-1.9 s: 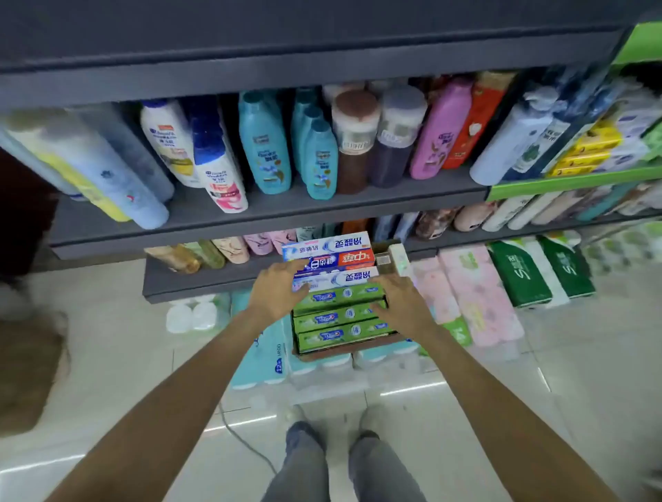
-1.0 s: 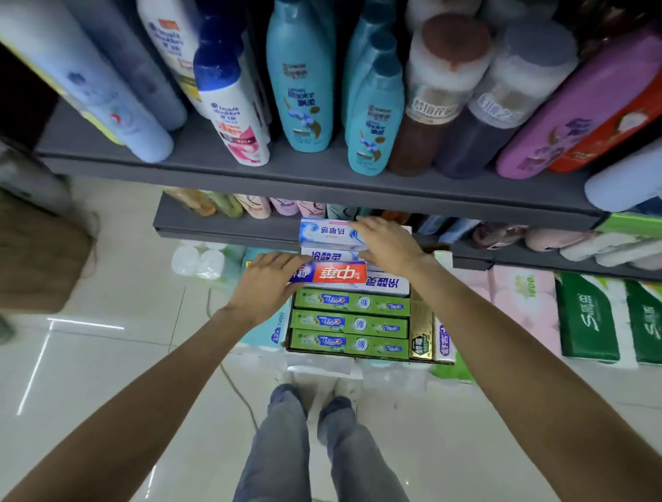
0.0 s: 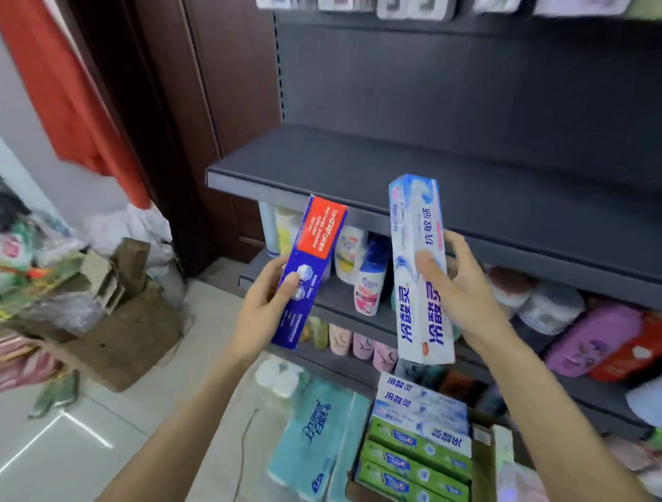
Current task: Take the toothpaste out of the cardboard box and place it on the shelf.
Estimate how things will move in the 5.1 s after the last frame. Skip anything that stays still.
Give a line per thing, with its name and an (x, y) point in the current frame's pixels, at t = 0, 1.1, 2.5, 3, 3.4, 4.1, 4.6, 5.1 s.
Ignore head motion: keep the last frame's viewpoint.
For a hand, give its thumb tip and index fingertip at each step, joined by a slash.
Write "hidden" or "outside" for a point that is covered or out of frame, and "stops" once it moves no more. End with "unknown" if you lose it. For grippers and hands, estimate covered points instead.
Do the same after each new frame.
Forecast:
white and blue Lengsuanling toothpaste box: (421, 269) (321, 117) (310, 116) stops
red and blue Zhonghua toothpaste box: (309, 271) (257, 127) (396, 154) (400, 128) (406, 133) stops
white and blue Lengsuanling toothpaste box: (420, 427) (420, 427) (420, 427) (420, 427) (420, 427) (420, 427) (425, 418) (377, 394)
left hand: (306, 274)/(302, 259) (242, 145)/(245, 111) (374, 141)/(380, 96) (379, 128)/(382, 110) (389, 125)/(391, 119) (424, 407)/(431, 390) (420, 423)/(422, 402) (371, 379)/(366, 385)
right hand: (414, 251)/(425, 230) (340, 117)/(366, 103) (407, 152)/(406, 138) (430, 129)/(424, 118) (421, 151)/(419, 143) (483, 444)/(478, 413) (463, 470)/(479, 436) (421, 448)/(419, 420)

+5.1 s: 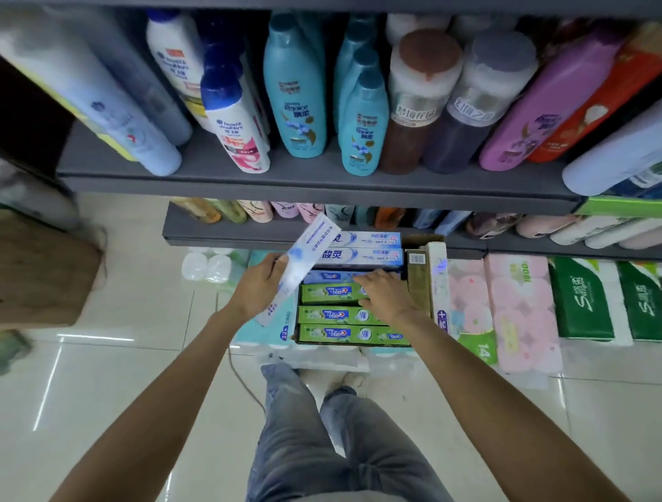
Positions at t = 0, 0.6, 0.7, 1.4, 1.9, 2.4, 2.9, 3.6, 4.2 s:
white and blue Lengsuanling toothpaste box: (297, 267) (249, 255) (226, 245) outside outside outside outside outside outside
green Crest toothpaste box: (346, 293) (360, 270) (358, 258) outside outside outside outside outside outside
left hand: (284, 255)/(285, 260) (262, 283)/(241, 237) (230, 267)/(221, 224) outside outside outside outside outside outside
right hand: (359, 296)/(353, 270) (352, 258)/(344, 247) (347, 248)/(331, 225) outside outside outside outside outside outside

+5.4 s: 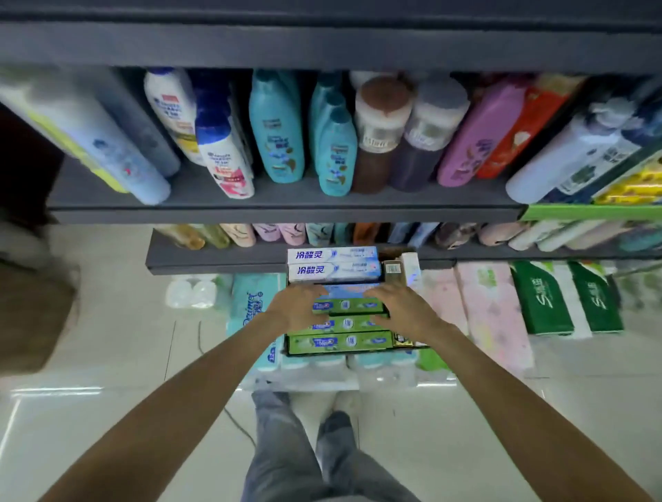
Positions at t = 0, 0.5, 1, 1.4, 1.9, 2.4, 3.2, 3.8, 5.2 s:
green Crest toothpaste box: (346, 323) (345, 314) (349, 272) (334, 263) (320, 126) outside outside outside hidden
green Crest toothpaste box: (341, 342) (347, 330) (370, 288) (428, 286) (560, 78) outside outside outside outside
white and blue Lengsuanling toothpaste box: hidden hidden hidden (343, 350) (343, 350) hidden hidden hidden (343, 321)
left hand: (327, 315)/(325, 291) (333, 344)/(329, 306) (380, 317)/(344, 278) (353, 281)/(344, 255) (298, 124)/(331, 91) outside outside outside (336, 336)/(336, 309)
right hand: (371, 315)/(364, 290) (371, 332)/(383, 291) (363, 290)/(369, 273) (422, 273)/(423, 259) (547, 70)/(565, 26) outside outside outside (363, 333)/(362, 314)

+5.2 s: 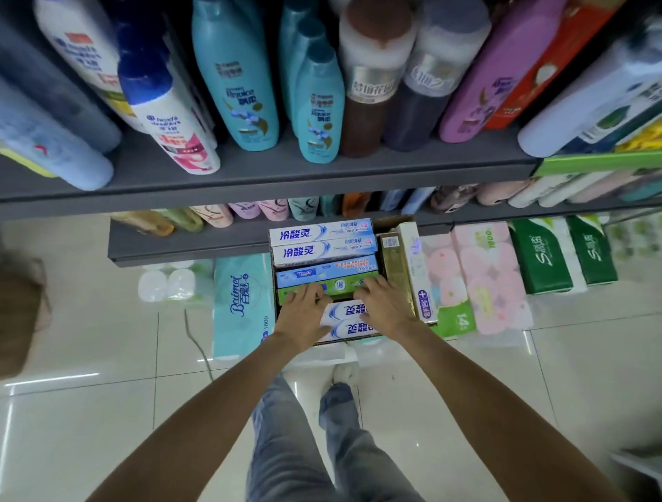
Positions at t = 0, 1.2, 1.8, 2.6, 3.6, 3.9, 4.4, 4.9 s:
white and blue Lengsuanling toothpaste box: (341, 311) (287, 305) (258, 303) hidden hidden hidden hidden hidden
white and blue Lengsuanling toothpaste box: (343, 329) (322, 321) (348, 320) hidden hidden hidden hidden hidden
left hand: (333, 322)/(330, 291) (282, 301)/(277, 309) (258, 288)/(259, 296) outside unknown
right hand: (362, 315)/(360, 294) (349, 324)/(342, 299) (354, 316)/(345, 302) unknown

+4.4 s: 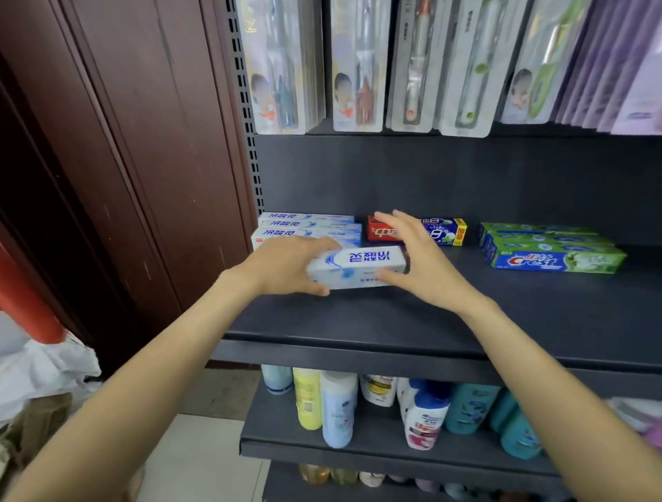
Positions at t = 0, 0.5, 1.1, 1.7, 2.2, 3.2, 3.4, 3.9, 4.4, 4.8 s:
white and blue Lengsuanling toothpaste box: (341, 267) (371, 245) (299, 237) (287, 250) stops
green Crest toothpaste box: outside outside outside outside outside outside outside outside outside (337, 441)
white and blue Lengsuanling toothpaste box: outside outside outside outside outside outside outside outside outside (411, 311)
left hand: (332, 285)/(339, 242) (354, 277)/(327, 237) (284, 255)/(289, 246) (369, 309)/(375, 305) outside outside outside outside outside (300, 453)/(320, 424)
right hand: (374, 272)/(373, 220) (422, 251)/(434, 228) (319, 256)/(299, 215) (396, 324)/(386, 305) outside outside outside outside outside (431, 318)/(415, 286)

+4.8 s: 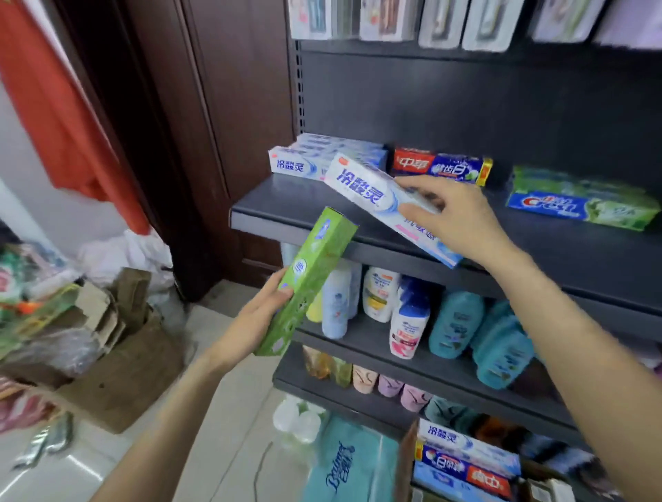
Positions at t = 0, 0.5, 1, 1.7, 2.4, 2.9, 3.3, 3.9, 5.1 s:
green Crest toothpaste box: (306, 282) (270, 200) (418, 183) (544, 219) (540, 203) stops
white and blue Lengsuanling toothpaste box: (393, 209) (315, 175) (308, 174) stops
white and blue Lengsuanling toothpaste box: (468, 446) (468, 446) (468, 446) (468, 446) (468, 446) (468, 446) (458, 439) (477, 467) (296, 178)
light blue Crest toothpaste box: (455, 486) (455, 486) (455, 486) (455, 486) (455, 486) (455, 486) outside (401, 493) (241, 229)
left hand: (283, 294)/(300, 275) (267, 195)/(260, 191) (402, 149)/(402, 162) (515, 193)/(504, 174) (536, 404)/(527, 402) (446, 493)/(450, 461) outside/(455, 485) outside/(395, 496) (258, 226)/(240, 230)
right hand: (400, 206)/(394, 180) (320, 167)/(321, 162) (430, 201)/(431, 178) (612, 217)/(627, 197) (552, 446)/(538, 436) outside/(491, 479) (482, 449)/(479, 425) (490, 471)/(489, 448) (306, 180)/(307, 171)

